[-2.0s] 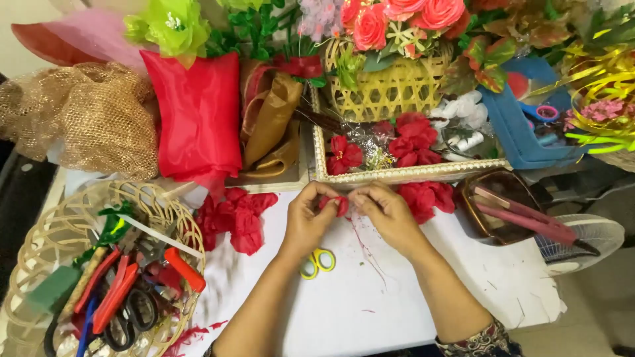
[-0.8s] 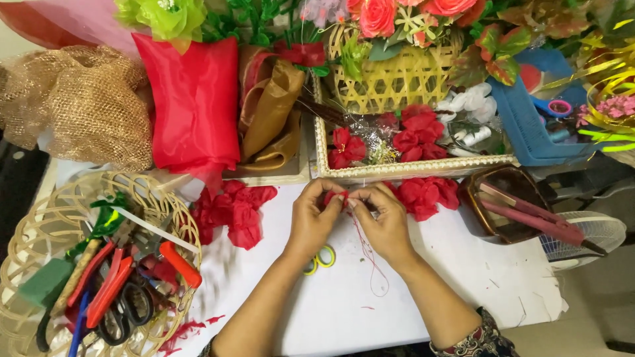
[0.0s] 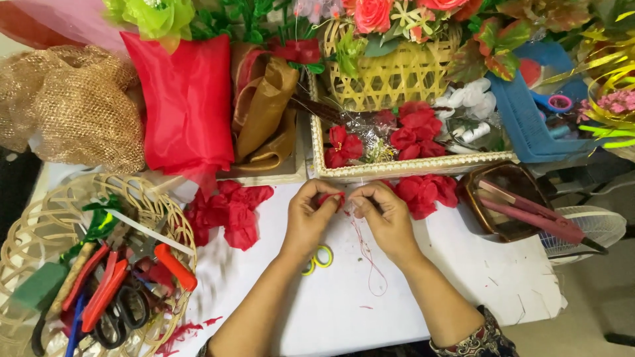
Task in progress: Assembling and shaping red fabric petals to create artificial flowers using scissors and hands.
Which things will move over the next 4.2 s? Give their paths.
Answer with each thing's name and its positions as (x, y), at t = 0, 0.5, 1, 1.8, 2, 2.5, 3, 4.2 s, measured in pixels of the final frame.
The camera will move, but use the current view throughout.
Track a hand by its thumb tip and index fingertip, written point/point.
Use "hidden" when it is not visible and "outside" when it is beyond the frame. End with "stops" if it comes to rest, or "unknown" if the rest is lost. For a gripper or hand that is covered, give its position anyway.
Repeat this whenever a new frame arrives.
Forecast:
small folded red fabric flower: (333, 199) (339, 204) (339, 207) (339, 204) (343, 204) (342, 204) (346, 207) (321, 185)
needle with red thread: (365, 248) (365, 248) (366, 248) (368, 248) (368, 248) (368, 248) (370, 248) (393, 231)
left hand: (339, 198)/(340, 192) (339, 199)/(339, 195) (342, 202)/(344, 197) (352, 204)/(348, 198) (347, 200)/(345, 199) (348, 202)/(351, 196) (352, 207)/(352, 205) (320, 184)/(320, 180)
right hand: (357, 198)/(352, 200) (364, 194)/(361, 195) (369, 187)/(367, 190) (368, 189)/(366, 193) (369, 189)/(367, 192) (373, 190)/(371, 192) (374, 188)/(373, 192) (475, 243)/(466, 249)

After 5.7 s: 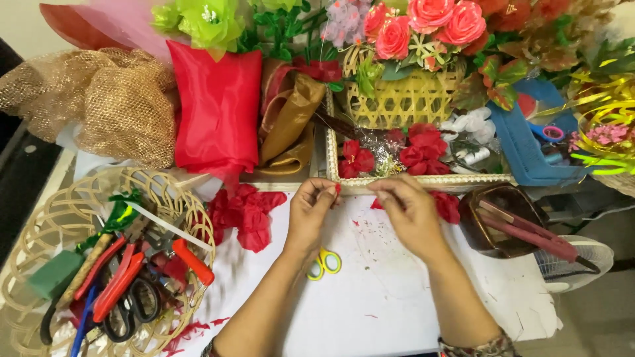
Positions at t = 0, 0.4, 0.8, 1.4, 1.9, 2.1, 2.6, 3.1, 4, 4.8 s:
small folded red fabric flower: (335, 189) (339, 197) (337, 197) (339, 202) (344, 207) (341, 199) (344, 194) stops
needle with red thread: (365, 190) (354, 241) (356, 238) (357, 237) (365, 253) (338, 237) (358, 209) (353, 206) stops
left hand: (335, 188)/(335, 184) (342, 196)/(344, 192) (339, 195)/(342, 191) (345, 199)/(349, 198) (349, 204)/(350, 203) (343, 196)/(344, 194) stops
right hand: (381, 195)/(371, 186) (348, 204)/(350, 198) (362, 204)/(359, 202) (364, 200)/(360, 200) (354, 208)/(352, 206) (330, 254)/(333, 242) (370, 209)/(372, 193) (361, 210)/(354, 201) (356, 212)/(352, 198) (352, 212)/(361, 202)

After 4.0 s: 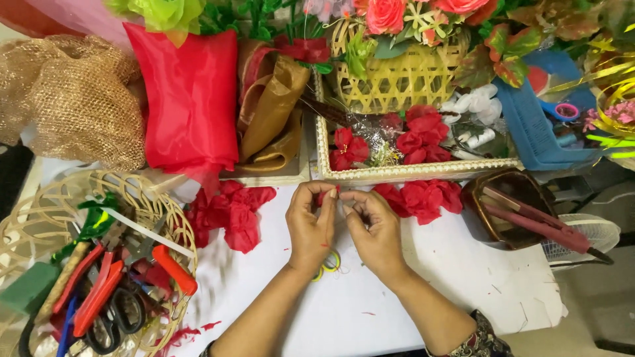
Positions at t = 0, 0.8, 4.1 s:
right hand: (348, 209)/(343, 194) (343, 208)/(353, 198) outside

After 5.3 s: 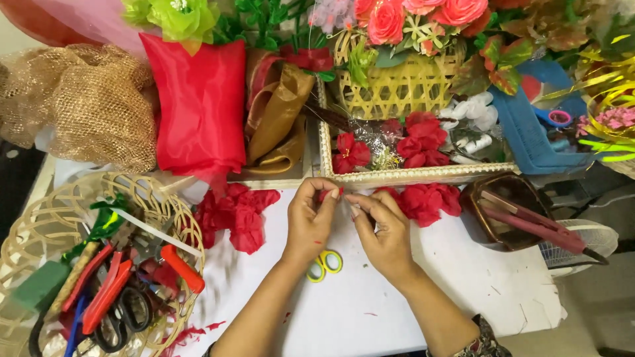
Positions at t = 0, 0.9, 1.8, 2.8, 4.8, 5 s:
small folded red fabric flower: (334, 193) (338, 194) (344, 198) (356, 213) (330, 193) (328, 193)
needle with red thread: (348, 203) (349, 202) (351, 203) (361, 217) hidden (386, 195)
left hand: (336, 190)/(336, 188) (335, 194)/(335, 191) (340, 196)/(343, 198) (353, 211)/(356, 208) (331, 192)/(332, 193) (328, 190)/(329, 189)
right hand: (358, 209)/(349, 197) (359, 208)/(348, 193) (355, 207)/(351, 195) (365, 199)/(362, 196) unknown

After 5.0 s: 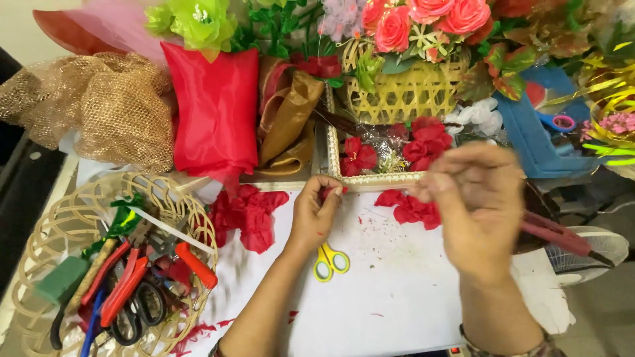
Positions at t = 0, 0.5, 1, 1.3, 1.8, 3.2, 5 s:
small folded red fabric flower: (338, 191) (341, 193) (342, 195) (343, 195) (345, 197) (360, 207) (345, 196)
needle with red thread: (397, 190) (358, 201) (357, 201) (358, 201) (356, 201) (364, 212) hidden
left hand: (338, 189)/(339, 188) (342, 192)/(343, 190) (343, 193)/(345, 191) (343, 193)/(345, 191) (346, 193)/(347, 193) (357, 205)/(359, 204) (342, 196)/(343, 193)
right hand: (435, 176)/(456, 160) (365, 206)/(360, 199) (367, 206)/(356, 195) (368, 207)/(356, 195) (365, 207)/(356, 194) (368, 197)/(367, 195) unknown

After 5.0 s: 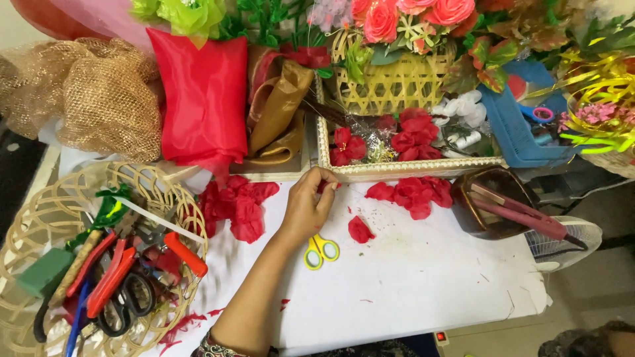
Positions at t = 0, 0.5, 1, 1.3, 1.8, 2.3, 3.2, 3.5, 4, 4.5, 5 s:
small folded red fabric flower: (335, 185) (327, 183) (329, 180) (330, 179) (333, 184) (321, 177) (327, 178) (325, 177) (321, 180) (327, 184) (329, 183)
needle with red thread: hidden hidden (374, 253) (389, 230) (391, 226) (394, 223) (393, 188) (412, 240) (353, 237) (353, 242) (355, 242)
loose red fabric petal: (360, 230) (360, 230) (367, 218) (366, 227) (364, 227) (419, 208) (418, 217) stops
left hand: (332, 185)/(334, 182) (325, 181)/(323, 181) (326, 178)/(325, 175) (327, 177)/(328, 174) (329, 182)/(330, 179) (316, 174)/(316, 172) (323, 176)/(324, 176) (322, 176)/(322, 172) (322, 177)/(323, 173) (329, 180)/(330, 178) (328, 181)/(329, 180)

